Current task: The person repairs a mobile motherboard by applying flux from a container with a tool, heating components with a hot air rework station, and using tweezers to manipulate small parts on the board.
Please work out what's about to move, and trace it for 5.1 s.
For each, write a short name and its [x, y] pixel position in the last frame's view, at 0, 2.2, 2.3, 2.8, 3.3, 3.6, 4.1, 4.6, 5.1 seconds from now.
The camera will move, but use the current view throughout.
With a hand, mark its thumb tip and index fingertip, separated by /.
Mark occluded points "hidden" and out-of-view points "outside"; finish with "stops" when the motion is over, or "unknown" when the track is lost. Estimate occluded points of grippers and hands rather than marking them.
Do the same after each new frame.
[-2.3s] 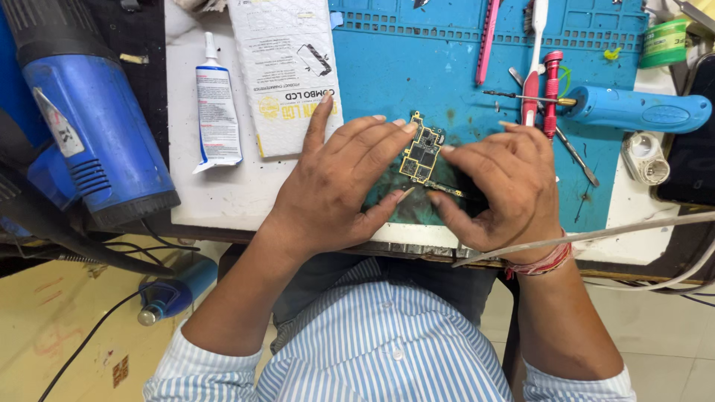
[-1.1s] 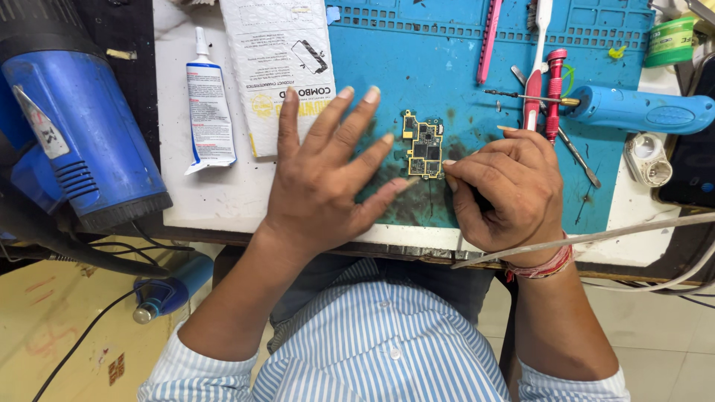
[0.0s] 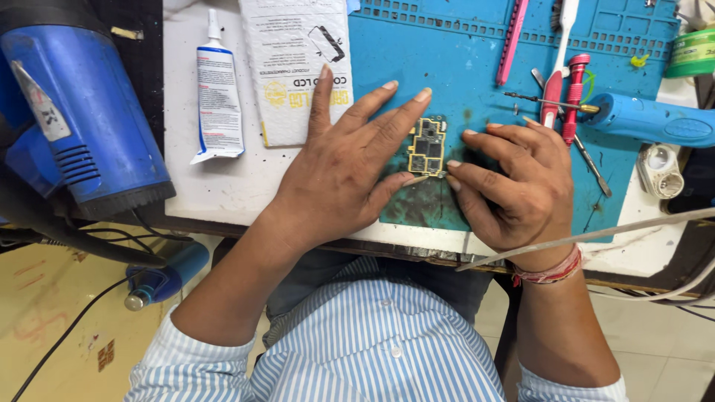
small phone motherboard: [428, 147] [423, 151] [425, 153] [435, 161] [437, 168] [438, 155] [443, 148] [437, 140] [436, 140]
green-handled soldering iron: hidden hidden hidden [522, 228] [512, 236] [587, 239] [517, 240] [477, 245] [469, 240]
left hand: [412, 183]/[422, 93] [417, 189]/[406, 95] [424, 199]/[405, 96] [416, 209]/[403, 137] [412, 201]/[472, 113] [436, 186]/[449, 101] [436, 188]/[436, 107] [420, 220]/[404, 174] [420, 218]/[405, 175]

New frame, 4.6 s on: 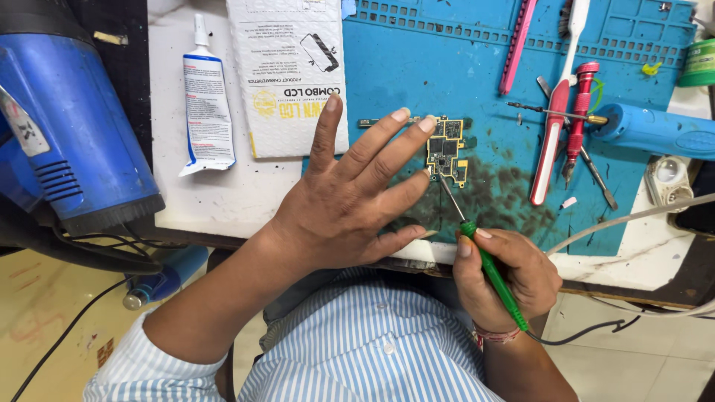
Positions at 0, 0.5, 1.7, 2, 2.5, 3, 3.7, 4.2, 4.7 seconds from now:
small phone motherboard: [446, 147] [441, 140] [443, 144] [445, 149] [445, 174] [445, 180] [491, 184] [483, 187] [477, 222]
green-handled soldering iron: [483, 257] [475, 252] [489, 257] [493, 263] [487, 276] [534, 365] hidden hidden hidden
left hand: [425, 230]/[409, 182] [425, 228]/[410, 183] [428, 227]/[410, 182] [424, 226]/[412, 180] [422, 229]/[419, 182] [419, 231]/[415, 182] [420, 232]/[422, 183] [421, 231]/[423, 180] [420, 226]/[422, 189]
right hand: [467, 236]/[485, 231] [458, 234]/[475, 229] [469, 237]/[484, 231] [483, 248]/[498, 241] [469, 253]/[482, 255] [520, 339]/[540, 333] outside unknown

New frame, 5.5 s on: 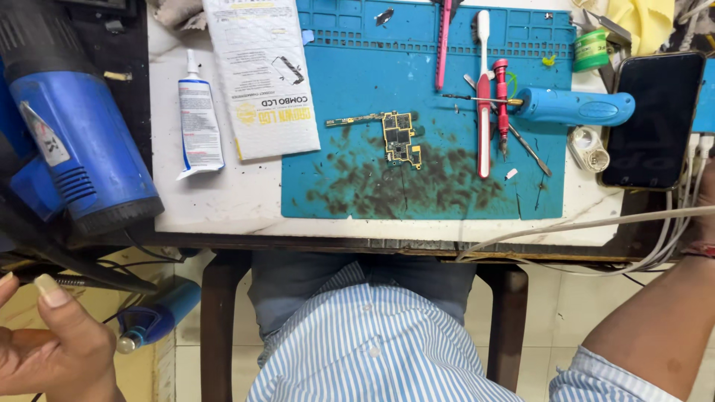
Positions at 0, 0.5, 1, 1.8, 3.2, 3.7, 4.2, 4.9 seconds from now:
black hot air wand with yellow collar: hidden hidden outside [382, 195] [378, 84] [360, 83] [364, 79] [360, 70]
yellow cloth: [643, 22] [643, 22] [643, 22] [643, 22] [640, 20] [631, 29] [622, 38] [622, 38]
left hand: [58, 293]/[29, 284] [21, 276]/[14, 263] outside/[11, 230] [313, 288]/[294, 255] outside/[395, 31] outside/[390, 42] outside/[400, 47] outside/[411, 35]

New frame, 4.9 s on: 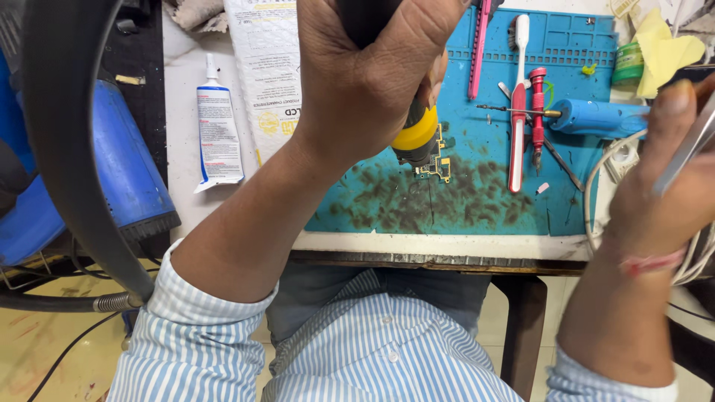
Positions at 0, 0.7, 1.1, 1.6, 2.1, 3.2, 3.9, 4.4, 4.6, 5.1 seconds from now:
black hot air wand with yellow collar: [397, 78] [386, 77] [379, 65] [377, 52] [377, 55] [369, 54] [369, 52] stops
metal tweezers: [686, 147] [472, 185] [484, 218] [467, 243] [458, 242] [467, 228] [450, 231] [449, 231] [448, 231] [457, 230]
left hand: outside/[453, 42] outside/[443, 59] outside/[448, 44] outside/[465, 31] outside/[457, 39] [440, 3]/[448, 39] outside/[424, 69] outside/[431, 60] stops
right hand: [667, 112]/[656, 92] [435, 173]/[452, 147] [466, 208]/[488, 170] [443, 230]/[451, 207] [432, 230]/[440, 208] [437, 218]/[449, 196] [427, 215]/[437, 198] [425, 215]/[436, 196] [425, 213]/[437, 196] [436, 217]/[451, 199]

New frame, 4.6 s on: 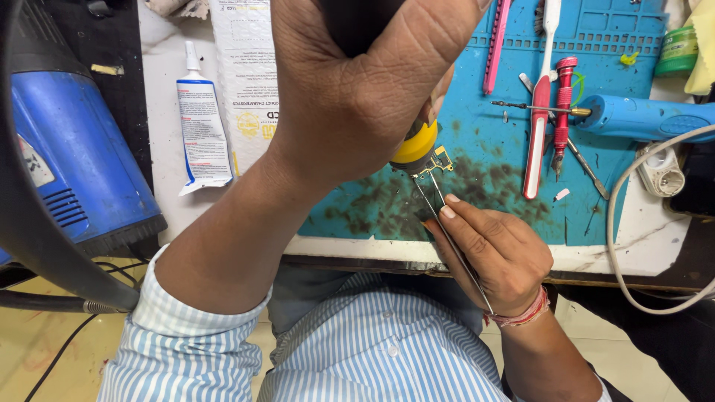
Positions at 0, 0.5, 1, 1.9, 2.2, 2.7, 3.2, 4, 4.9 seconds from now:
black hot air wand with yellow collar: [373, 58] [373, 58] [372, 59] [357, 37] [350, 34] [352, 33] [349, 34] [352, 34] [361, 37]
metal tweezers: [457, 243] [467, 242] [465, 209] [486, 201] [493, 227] [468, 233] [471, 230] stops
left hand: outside/[453, 71] outside/[453, 73] [464, 4]/[458, 70] [481, 4]/[451, 78] outside/[446, 80] [482, 7]/[446, 86] [482, 13]/[445, 86] [486, 14]/[452, 84] [493, 20]/[458, 85]
right hand: [433, 221]/[447, 206] [444, 226]/[462, 209] [441, 203]/[455, 175] [437, 203]/[476, 154] [461, 209]/[483, 180] [433, 217]/[447, 193] stops

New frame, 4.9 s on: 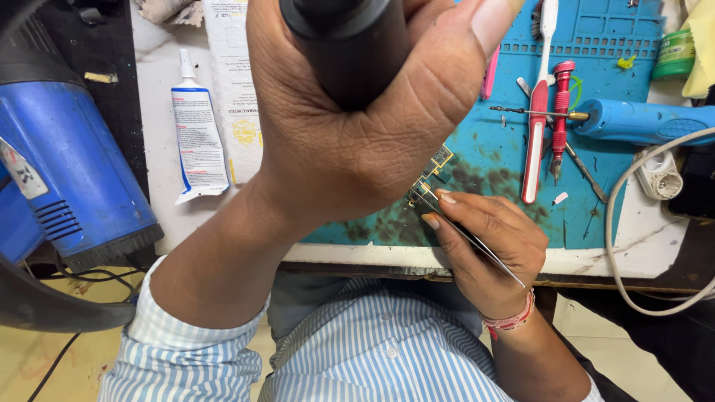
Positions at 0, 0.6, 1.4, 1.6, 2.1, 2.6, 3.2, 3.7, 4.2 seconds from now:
black hot air wand with yellow collar: [351, 54] [354, 57] [353, 59] [351, 59] [348, 57] [344, 56] [336, 51] [348, 58] [354, 60]
left hand: [488, 36]/[452, 102] [491, 33]/[458, 97] [497, 33]/[461, 93] [497, 36]/[458, 95] [497, 28]/[458, 88] [488, 19]/[454, 77] [469, 27]/[436, 84] [496, 20]/[457, 85] [511, 24]/[470, 84]

